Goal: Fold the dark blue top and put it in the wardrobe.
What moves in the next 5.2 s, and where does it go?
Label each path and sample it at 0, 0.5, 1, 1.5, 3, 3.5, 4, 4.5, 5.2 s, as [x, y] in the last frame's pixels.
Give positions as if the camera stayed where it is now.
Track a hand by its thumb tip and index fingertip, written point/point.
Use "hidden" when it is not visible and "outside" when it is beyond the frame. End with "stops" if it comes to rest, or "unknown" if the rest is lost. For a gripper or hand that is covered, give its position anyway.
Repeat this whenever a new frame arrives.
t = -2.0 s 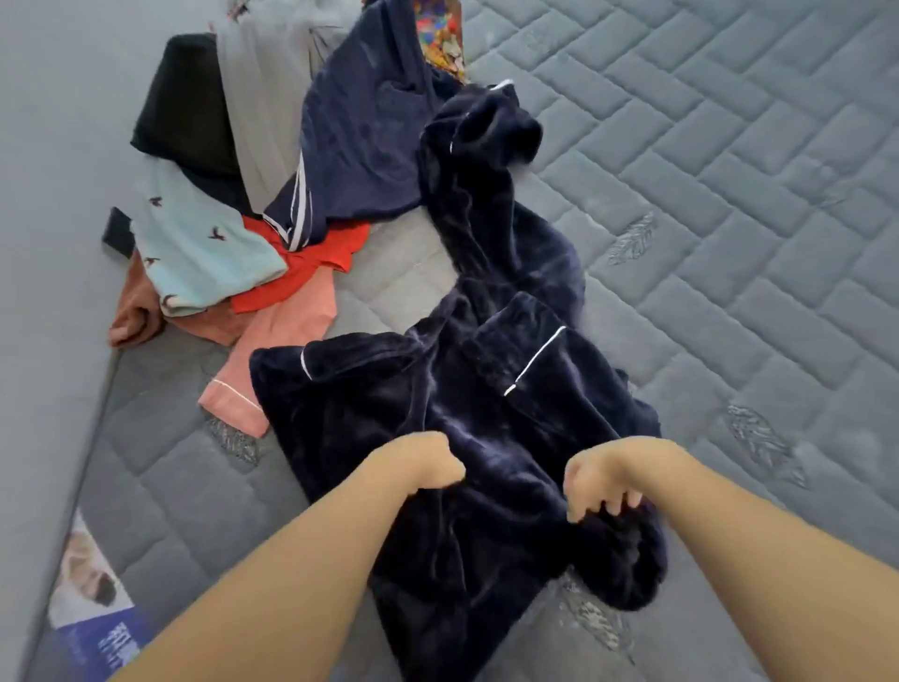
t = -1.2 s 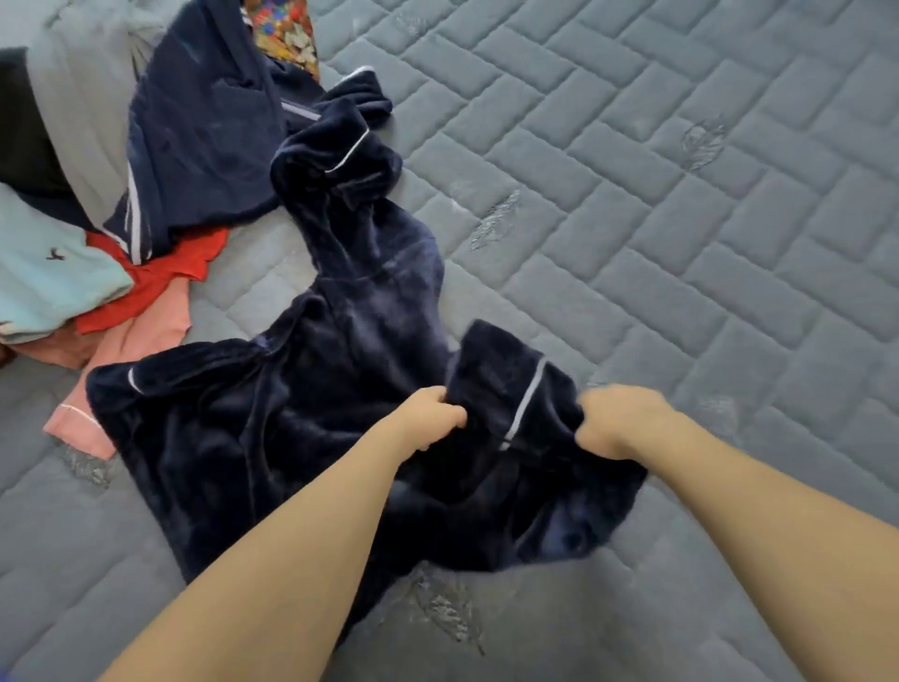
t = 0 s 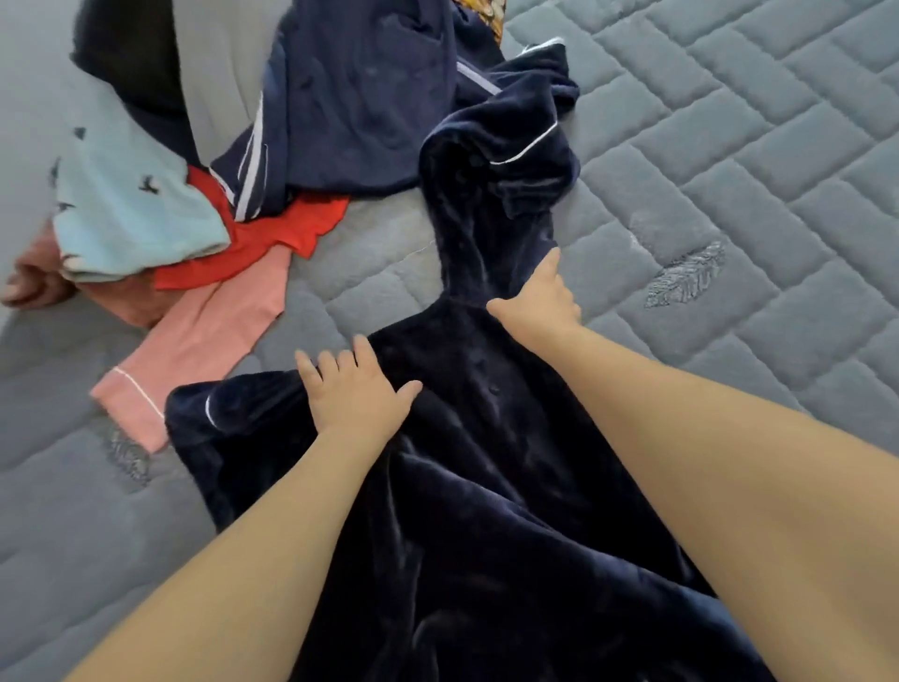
dark blue velvet top: [485, 485] [526, 522] outside outside outside outside outside outside outside
left hand: [417, 380]/[356, 337] [480, 405]/[478, 375] outside outside outside outside outside [880, 612]/[795, 542] [603, 403]/[551, 386]
right hand: [499, 304]/[558, 251] [529, 288]/[526, 262] outside outside outside outside outside outside [893, 384]/outside

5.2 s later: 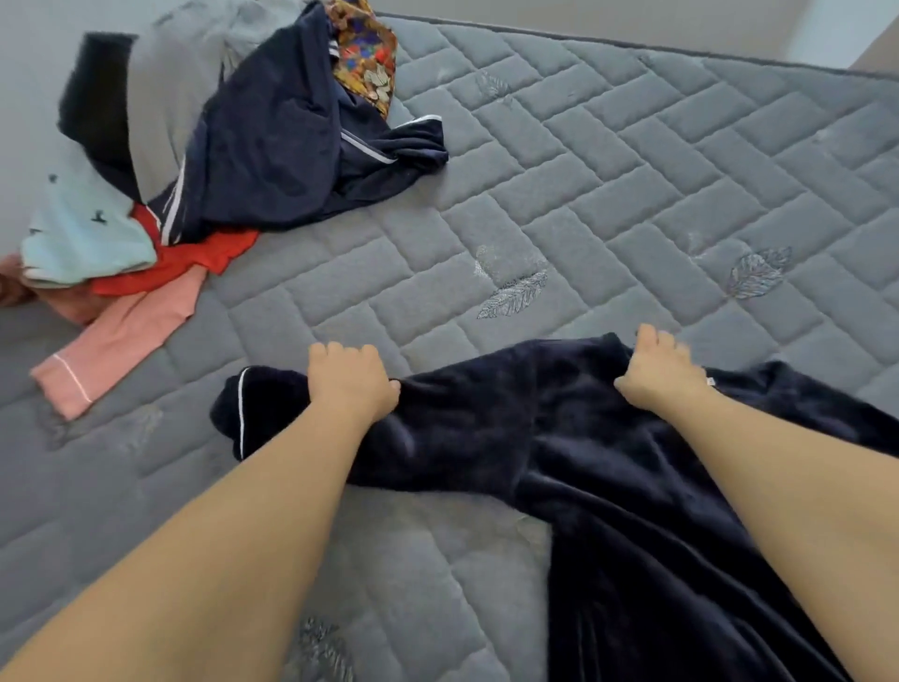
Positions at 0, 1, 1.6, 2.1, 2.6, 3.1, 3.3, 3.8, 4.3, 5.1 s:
dark blue velvet top: [688, 548] [670, 462] [663, 458] [648, 478] [675, 455] [549, 407] [524, 389] [572, 437] [679, 473] [680, 514]
left hand: [392, 380]/[361, 368] [592, 266]/[575, 258] [609, 342]/[577, 310] [615, 340]/[584, 307] [345, 432]/[318, 399] [264, 469]/[255, 471] [231, 452]/[244, 435] [215, 457]/[209, 464] [472, 531]/[474, 532] outside/[627, 642]
right hand: [629, 376]/[644, 345] [793, 287]/[807, 287] [690, 361]/[703, 330] [693, 355]/[705, 326] [447, 393]/[441, 353] [375, 386]/[376, 377] [363, 360]/[365, 354] [362, 432]/[371, 383] [600, 527]/[620, 475] outside

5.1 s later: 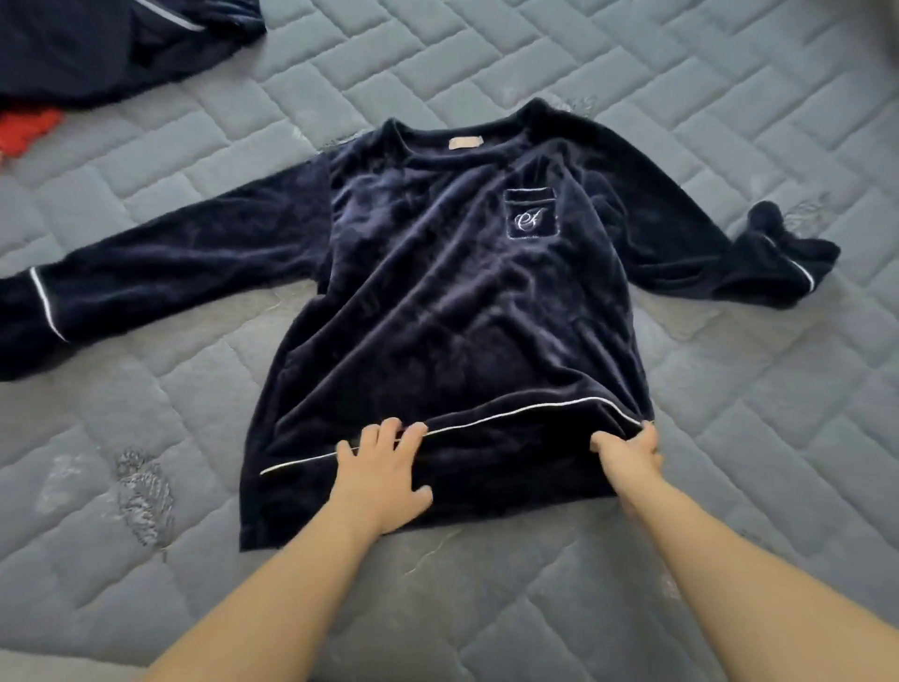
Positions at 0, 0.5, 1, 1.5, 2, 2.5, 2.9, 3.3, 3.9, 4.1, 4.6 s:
dark blue velvet top: [457, 309] [475, 327] [484, 341] [497, 335] [477, 356] [467, 354] [504, 328] [532, 314] [515, 316] [486, 316] [485, 351]
left hand: [425, 481]/[416, 424] [453, 508]/[452, 495] [504, 508]/[517, 488] [356, 452]/[301, 432] [267, 515]/[249, 495] [598, 380]/[593, 331] [661, 311]/[685, 266] [691, 313]/[711, 272] [671, 329]/[685, 284] [633, 272]/[638, 237] [443, 241]/[418, 213]
right hand: [597, 445]/[650, 424] [678, 487]/[666, 471] [668, 471]/[671, 471] [530, 493]/[523, 434] [443, 480]/[431, 442] [710, 329]/[711, 338] [772, 231]/[811, 256] [815, 260]/[825, 238] [764, 272]/[767, 224] [746, 301]/[731, 267] [519, 220]/[531, 173]

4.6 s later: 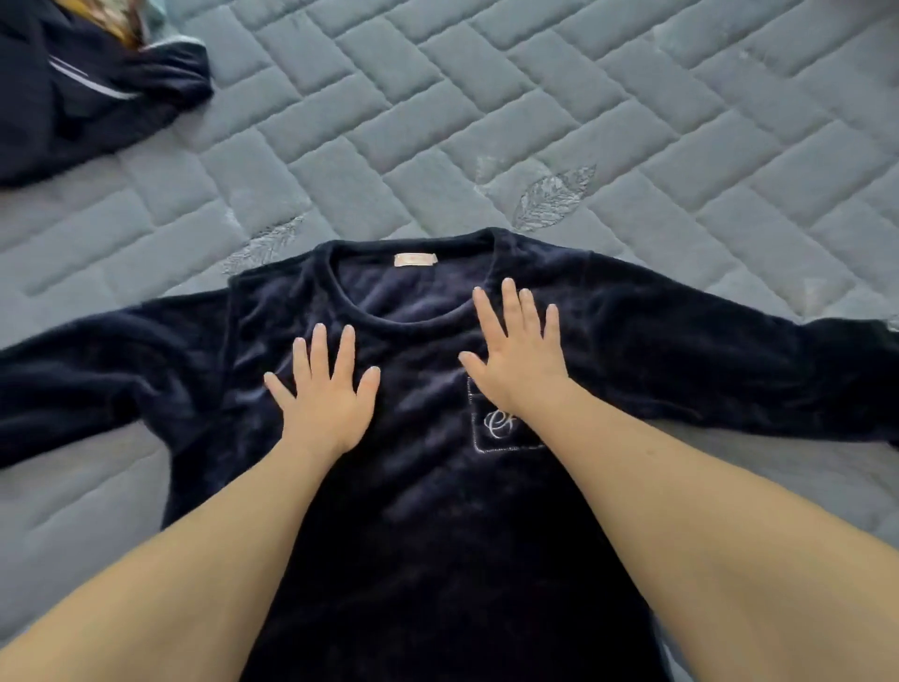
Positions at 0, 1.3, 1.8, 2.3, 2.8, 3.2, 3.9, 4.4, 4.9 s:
dark blue velvet top: [428, 492] [407, 471] [398, 497] [394, 495] [389, 507] [298, 509] [152, 535] [200, 540] [432, 548]
left hand: [369, 368]/[344, 328] [324, 249]/[328, 237] [335, 342]/[312, 311] [346, 345]/[320, 303] [348, 341]/[327, 303] [58, 423]/[74, 415] outside outside [519, 440]/[553, 386]
right hand: [465, 347]/[483, 286] [483, 261]/[484, 245] [451, 334]/[480, 302] [457, 345]/[486, 310] [461, 337]/[492, 305] [218, 332]/[259, 305] outside [48, 305]/[10, 300] [524, 298]/[516, 349]

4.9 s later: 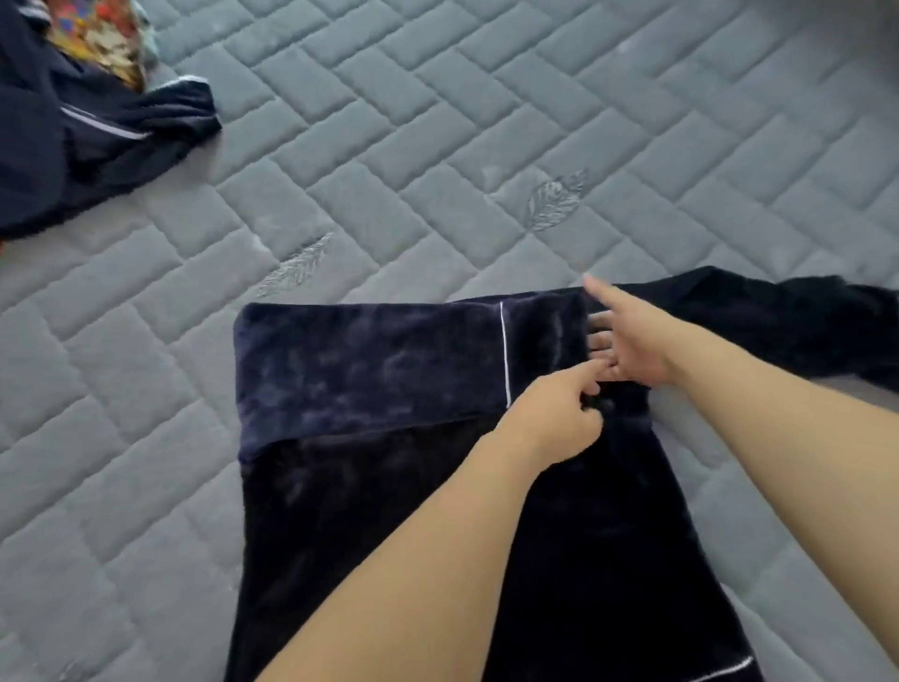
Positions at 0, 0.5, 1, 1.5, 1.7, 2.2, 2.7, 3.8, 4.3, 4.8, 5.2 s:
dark blue velvet top: [527, 513] [492, 492] [484, 436] [539, 423] [538, 429] [563, 489] [458, 506] [519, 486] [502, 472] [483, 503] [466, 515]
left hand: [590, 409]/[609, 360] [503, 370]/[477, 327] [743, 394]/[746, 332] [753, 435]/[727, 357] [758, 436]/[732, 359] [523, 320]/[532, 323] [389, 373]/[392, 362] [600, 298]/[576, 297] [544, 347]/[538, 305] [472, 425]/[462, 370] outside/[470, 623]
right hand: [572, 288]/[562, 335] [625, 325]/[638, 306] [882, 371]/[877, 382] outside outside [653, 320]/[643, 313] [478, 388]/[490, 333] [597, 372]/[605, 379] [581, 358]/[601, 311] [540, 406]/[567, 359] [572, 643]/[556, 613]

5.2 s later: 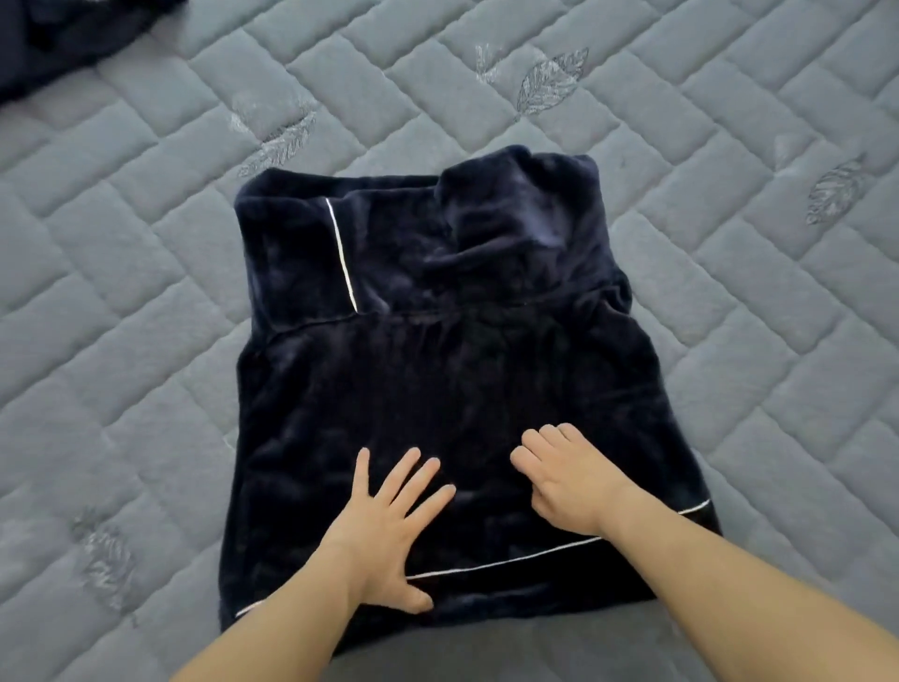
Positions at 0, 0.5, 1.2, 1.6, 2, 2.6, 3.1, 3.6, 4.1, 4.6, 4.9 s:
dark blue velvet top: [449, 387] [457, 390] [455, 372] [442, 325] [442, 264] [443, 277] [445, 277] [434, 267] [356, 288] outside hidden
left hand: [436, 594]/[451, 477] [437, 595]/[426, 522] [392, 518]/[401, 501] [313, 356]/[322, 338] [238, 179]/[243, 176] [358, 183]/[334, 174] [359, 220]/[343, 199] [351, 202]/[317, 153] [273, 318]/[278, 313] outside unknown
right hand: [545, 494]/[531, 470] [516, 615]/[505, 515] [535, 517]/[516, 495] [581, 364]/[578, 359] [584, 154]/[580, 144] [485, 168]/[502, 164] [491, 190]/[496, 178] [433, 163]/[446, 163] [227, 257]/[263, 257] outside unknown

